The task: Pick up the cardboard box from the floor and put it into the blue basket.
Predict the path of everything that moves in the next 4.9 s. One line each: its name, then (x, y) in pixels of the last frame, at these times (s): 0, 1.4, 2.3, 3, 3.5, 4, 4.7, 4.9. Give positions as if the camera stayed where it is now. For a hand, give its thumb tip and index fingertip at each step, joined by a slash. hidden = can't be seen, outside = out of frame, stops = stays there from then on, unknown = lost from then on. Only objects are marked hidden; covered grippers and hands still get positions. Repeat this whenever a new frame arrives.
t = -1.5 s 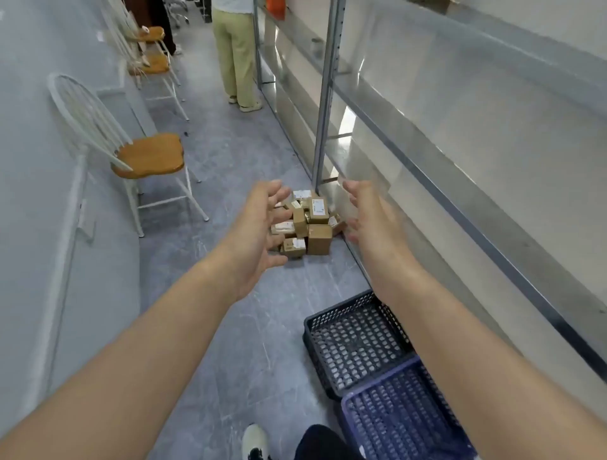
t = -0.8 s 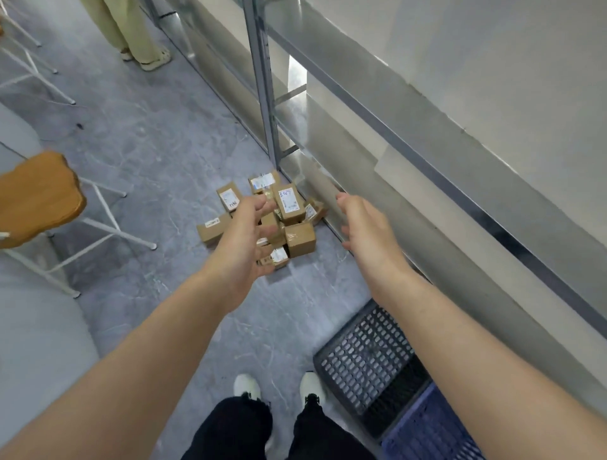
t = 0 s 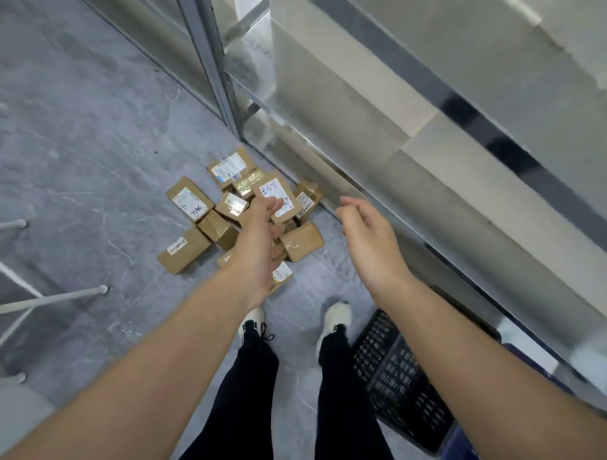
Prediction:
wide cardboard box with handwritten white label: (302, 242) (313, 247) (316, 242) (313, 193) outside hidden hidden hidden
left hand: (275, 201)/(287, 198) (293, 233)/(303, 243) (284, 233)/(297, 245) (251, 152)/(285, 174) unknown
right hand: (342, 204)/(336, 193) (323, 234)/(320, 239) (344, 236)/(330, 240) (377, 210)/(345, 206) unknown

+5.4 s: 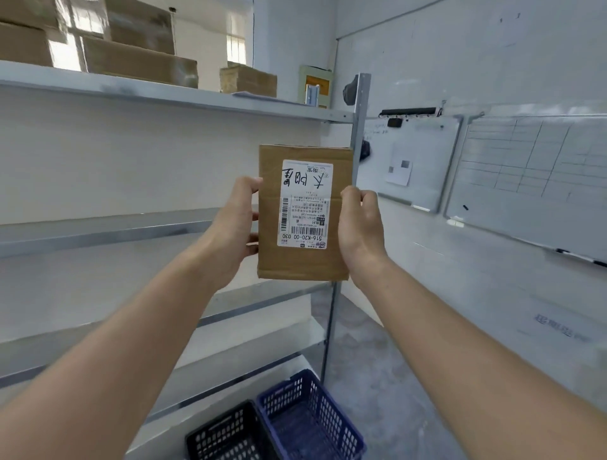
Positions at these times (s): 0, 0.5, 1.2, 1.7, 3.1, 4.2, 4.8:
wide cardboard box with handwritten white label: (303, 212) (356, 248) (341, 262) (339, 287) (306, 394) (302, 414) (302, 418)
left hand: (260, 179)/(286, 194) (330, 221)/(348, 233) (323, 236)/(331, 247) (330, 263)/(338, 267) (292, 382)/(299, 382) (292, 411)/(299, 410) (293, 377)/(299, 377)
right hand: (351, 187)/(342, 196) (390, 228)/(384, 235) (358, 244)/(357, 251) (351, 267)/(351, 274) (313, 376)/(312, 383) (303, 399)/(307, 402) (304, 366)/(300, 378)

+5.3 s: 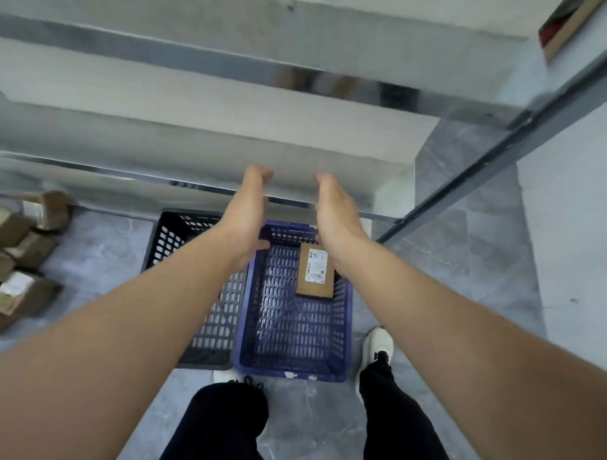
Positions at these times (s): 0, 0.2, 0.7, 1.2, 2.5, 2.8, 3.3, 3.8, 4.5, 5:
left hand: (265, 168)/(274, 170) (221, 94)/(252, 107) unknown
right hand: (322, 178)/(309, 200) (340, 99)/(313, 122) unknown

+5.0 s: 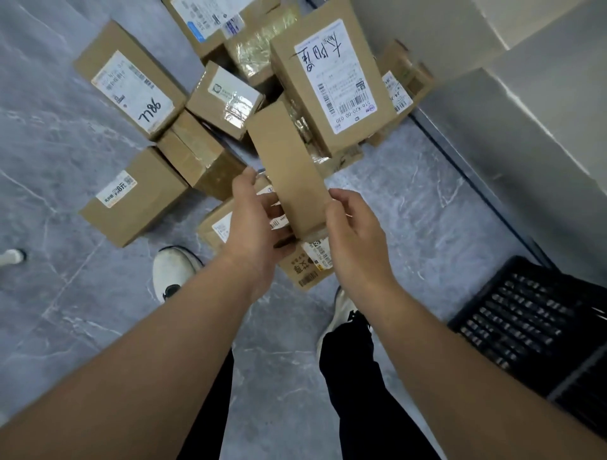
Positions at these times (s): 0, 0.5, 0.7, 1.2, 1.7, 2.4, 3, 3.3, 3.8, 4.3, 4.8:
long narrow taped cardboard box with small barcode label: (288, 171) (307, 150) (315, 136) (318, 79) (326, 0) hidden hidden hidden hidden hidden hidden
left hand: (255, 168)/(299, 195) (232, 158)/(294, 182) (213, 122)/(299, 162) outside/(280, 4) unknown
right hand: (330, 199)/(320, 190) (288, 227)/(344, 183) (304, 211)/(358, 164) (299, 205)/(380, 120) unknown

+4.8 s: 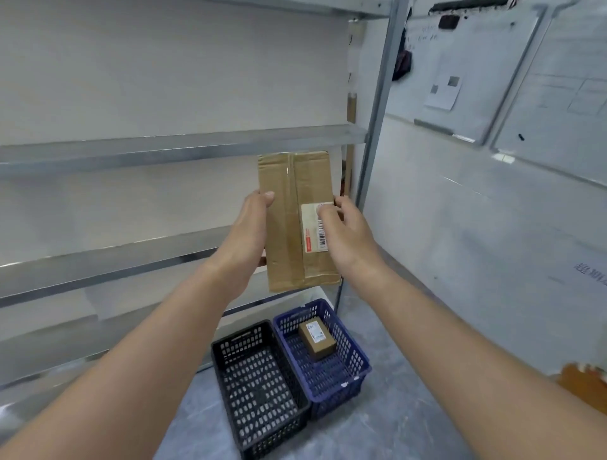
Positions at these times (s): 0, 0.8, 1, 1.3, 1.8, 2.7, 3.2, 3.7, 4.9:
long narrow taped cardboard box with small barcode label: (299, 221) (329, 215) (331, 229) (331, 251) (317, 296) (299, 339) stops
left hand: (265, 189)/(284, 199) (313, 201)/(315, 208) (314, 217)/(320, 222) (318, 242)/(326, 239) (306, 292)/(308, 292) (292, 331)/(291, 339) (291, 335)/(289, 342) (290, 338)/(294, 344) (287, 258)/(286, 264)
right hand: (320, 203)/(313, 200) (344, 211)/(338, 215) (345, 226)/(339, 233) (341, 249)/(334, 256) (327, 284)/(320, 298) (304, 326)/(299, 339) (302, 331)/(298, 342) (303, 336)/(298, 345) (306, 260)/(299, 266)

